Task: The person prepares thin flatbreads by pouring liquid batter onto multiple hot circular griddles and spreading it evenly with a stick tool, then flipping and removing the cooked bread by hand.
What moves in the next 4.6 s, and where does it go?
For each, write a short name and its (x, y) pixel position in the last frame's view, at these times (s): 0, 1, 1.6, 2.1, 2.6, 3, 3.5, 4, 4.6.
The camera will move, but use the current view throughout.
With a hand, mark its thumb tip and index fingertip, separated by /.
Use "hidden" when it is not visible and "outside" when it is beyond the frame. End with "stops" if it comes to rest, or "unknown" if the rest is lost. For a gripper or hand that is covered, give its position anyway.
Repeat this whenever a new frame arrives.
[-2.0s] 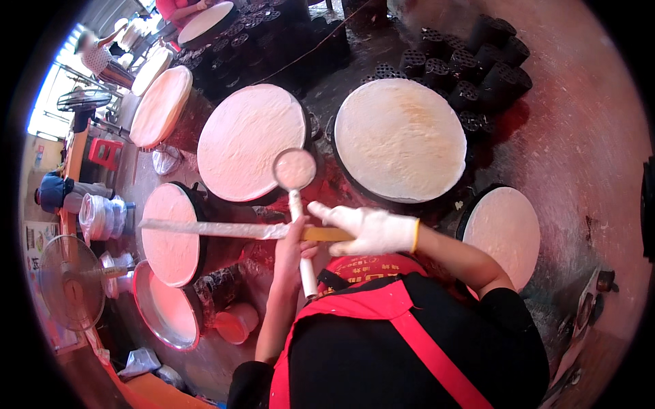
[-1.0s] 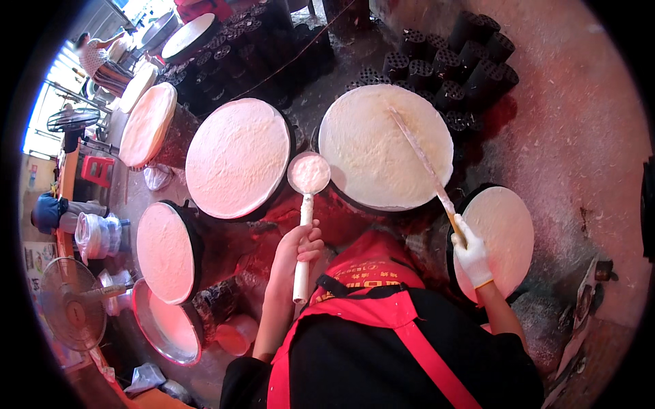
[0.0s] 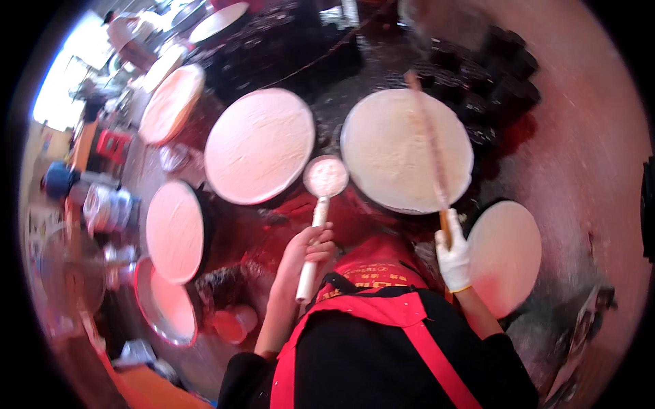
metal ladle with white handle: (321, 208) (222, 321) (189, 330) (169, 312) (161, 302) (164, 292) (164, 319) (179, 294) (104, 326)
long flat wooden spreader stick: (439, 184) (235, 337) (201, 339) (179, 320) (169, 312) (174, 306) (157, 267) (180, 290) (133, 292)
thin pale round flatbread: (174, 232) (174, 232) (162, 238) (137, 97) (175, 97) (170, 103) stops
left hand: (324, 223)/(331, 223) (228, 327)/(234, 322) (194, 338)/(198, 329) (173, 323)/(175, 312) (162, 320)/(166, 307) (167, 304)/(173, 296) (175, 326)/(168, 320) (181, 295)/(180, 293) (106, 329)/(111, 326)
right hand: (442, 232)/(455, 210) (219, 261)/(204, 246) (151, 228)/(153, 223) (159, 43)/(160, 46) (211, 81)/(211, 82) (155, 212)/(154, 218) (169, 267)/(168, 264) (190, 291)/(180, 285) (160, 289)/(142, 288)

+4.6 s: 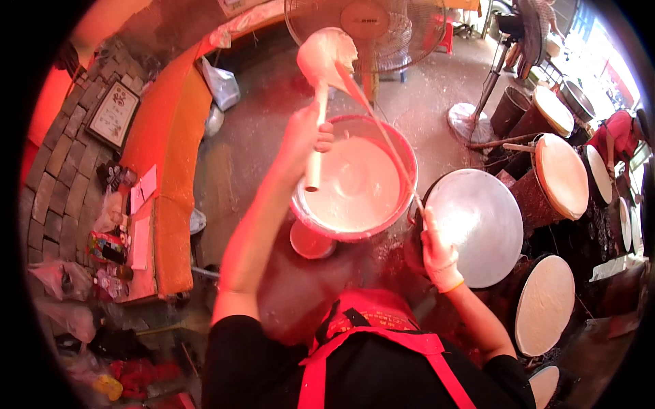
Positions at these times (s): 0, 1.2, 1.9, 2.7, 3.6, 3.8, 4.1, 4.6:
metal ladle with white handle: (321, 97) (504, 210) (467, 194) (356, 211) (349, 244) (346, 251) (341, 271) (331, 281)
long flat wooden spreader stick: (404, 174) (490, 283) (480, 251) (477, 275) (472, 250) (504, 261) (476, 247) (481, 246)
left hand: (317, 103)/(325, 115) (486, 231)/(487, 223) (463, 209)/(459, 211) (356, 236)/(354, 238) (364, 265)/(363, 258) (364, 269)/(362, 264) (357, 281)/(355, 283) (349, 294)/(348, 291)
right hand: (428, 234)/(432, 209) (471, 309)/(482, 300) (475, 266)/(484, 257) (468, 277)/(477, 272) (480, 273)/(478, 262) (502, 270)/(502, 260) (493, 273)/(487, 263) (502, 267)/(495, 259)

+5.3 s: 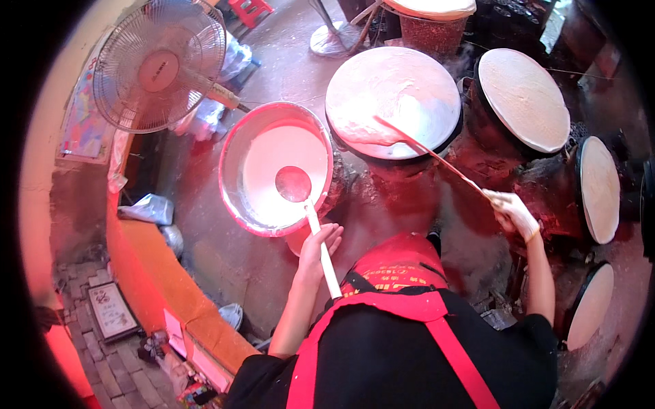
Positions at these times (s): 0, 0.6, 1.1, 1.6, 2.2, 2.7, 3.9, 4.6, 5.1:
metal ladle with white handle: (311, 212) (276, 280) (281, 262) (292, 260) (330, 230) (356, 219) (382, 149) (330, 204) (429, 175)
long flat wooden spreader stick: (450, 168) (343, 135) (367, 154) (391, 154) (411, 170) (414, 142) (431, 165) (440, 156) (545, 124)
left hand: (328, 227)/(332, 226) (295, 296)/(296, 289) (301, 280)/(302, 272) (312, 278)/(313, 269) (355, 251)/(355, 244) (369, 237)/(375, 235) (399, 159)/(395, 160) (338, 215)/(330, 220) (415, 190)/(429, 192)
right hand: (492, 199)/(483, 190) (341, 144)/(343, 138) (364, 149)/(360, 143) (387, 163)/(383, 159) (431, 184)/(423, 175) (439, 153)/(432, 141) (439, 181)/(436, 170) (438, 184)/(441, 173) (550, 158)/(551, 163)

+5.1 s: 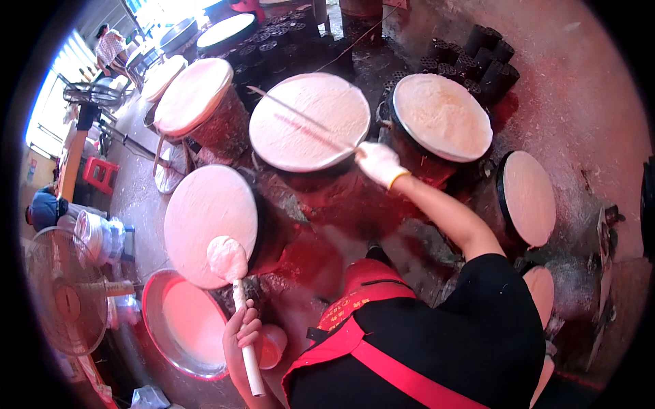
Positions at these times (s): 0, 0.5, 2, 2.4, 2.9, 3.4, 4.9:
metal ladle with white handle: (238, 290) (291, 198) (153, 228) (159, 215) (262, 148) (470, 103) (371, 169)
long flat wooden spreader stick: (327, 131) (383, 105) (241, 59) (255, 66) (430, 119) (505, 141) (468, 152)
thin round flatbread with browned patch: (442, 117) (442, 117) (193, 91) (204, 94) (194, 95) stops
left hand: (239, 309)/(247, 303) (283, 222)/(301, 207) (158, 235)/(164, 231) (164, 225)/(170, 222) (274, 157)/(275, 158) (462, 113)/(458, 106) (377, 179)/(387, 196)
right hand: (354, 154)/(362, 153) (412, 116)/(416, 120) (231, 62)/(232, 67) (247, 72)/(253, 75) (446, 139)/(436, 143) (517, 181)/(517, 163) (466, 159)/(468, 152)

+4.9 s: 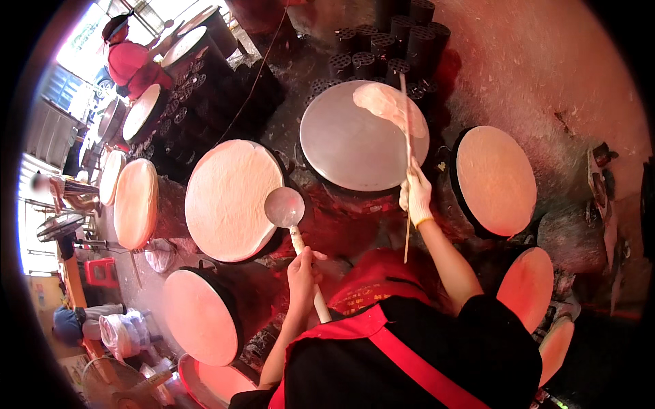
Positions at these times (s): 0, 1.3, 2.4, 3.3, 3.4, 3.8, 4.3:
metal ladle with white handle: (297, 238) (330, 260) (305, 235) (240, 307) (241, 309) (271, 290) (321, 259)
long flat wooden spreader stick: (408, 158) (408, 118) (404, 212) (318, 177) (330, 188) (339, 200) (392, 198)
left hand: (306, 247)/(322, 258) (340, 257)/(352, 255) (317, 254)/(324, 255) (251, 319)/(257, 317) (253, 322)/(258, 320) (276, 304)/(289, 304) (323, 273)/(339, 275)
right hand: (408, 169)/(410, 157) (421, 131)/(410, 123) (433, 241)/(425, 230) (319, 174)/(320, 165) (331, 192)/(334, 182) (344, 200)/(336, 197) (412, 212)/(402, 204)

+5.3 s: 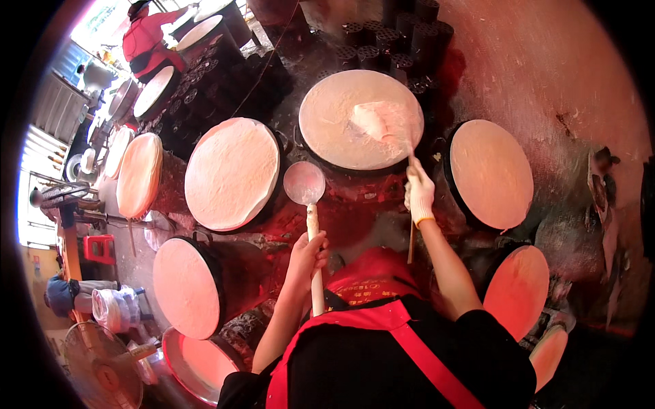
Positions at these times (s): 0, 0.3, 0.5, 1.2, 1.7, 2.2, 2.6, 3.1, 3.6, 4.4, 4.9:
metal ladle with white handle: (312, 215) (322, 212) (319, 197) (315, 165) (297, 240) (394, 240) (422, 257) (430, 257) (431, 252) (452, 260) (467, 262)
long flat wooden spreader stick: (411, 164) (417, 154) (390, 168) (417, 163) (354, 210) (376, 255) (407, 274) (406, 267) (407, 263) (429, 268) (448, 278)
round griddle topped with flatbread: (516, 293) (516, 293) (516, 293) (516, 293) (516, 293) (516, 293) (507, 291) (545, 291) (519, 294) (507, 290) (504, 290)
left hand: (323, 234)/(326, 234) (330, 232)/(333, 231) (328, 212)/(329, 216) (326, 175)/(318, 185) (306, 249)/(303, 258) (386, 249)/(389, 251) (416, 264)/(416, 265) (426, 270)/(424, 269) (425, 265)/(423, 262) (445, 272)/(440, 269) (460, 274)/(457, 272)
right hand: (412, 170)/(413, 159) (415, 159)/(416, 148) (402, 187)/(399, 176) (422, 176)/(415, 174) (366, 238)/(370, 223) (472, 307)/(473, 299) (476, 337)/(474, 333) (555, 339)/(551, 338) (497, 345)/(495, 346) (480, 342)/(478, 340) (530, 337)/(524, 332)

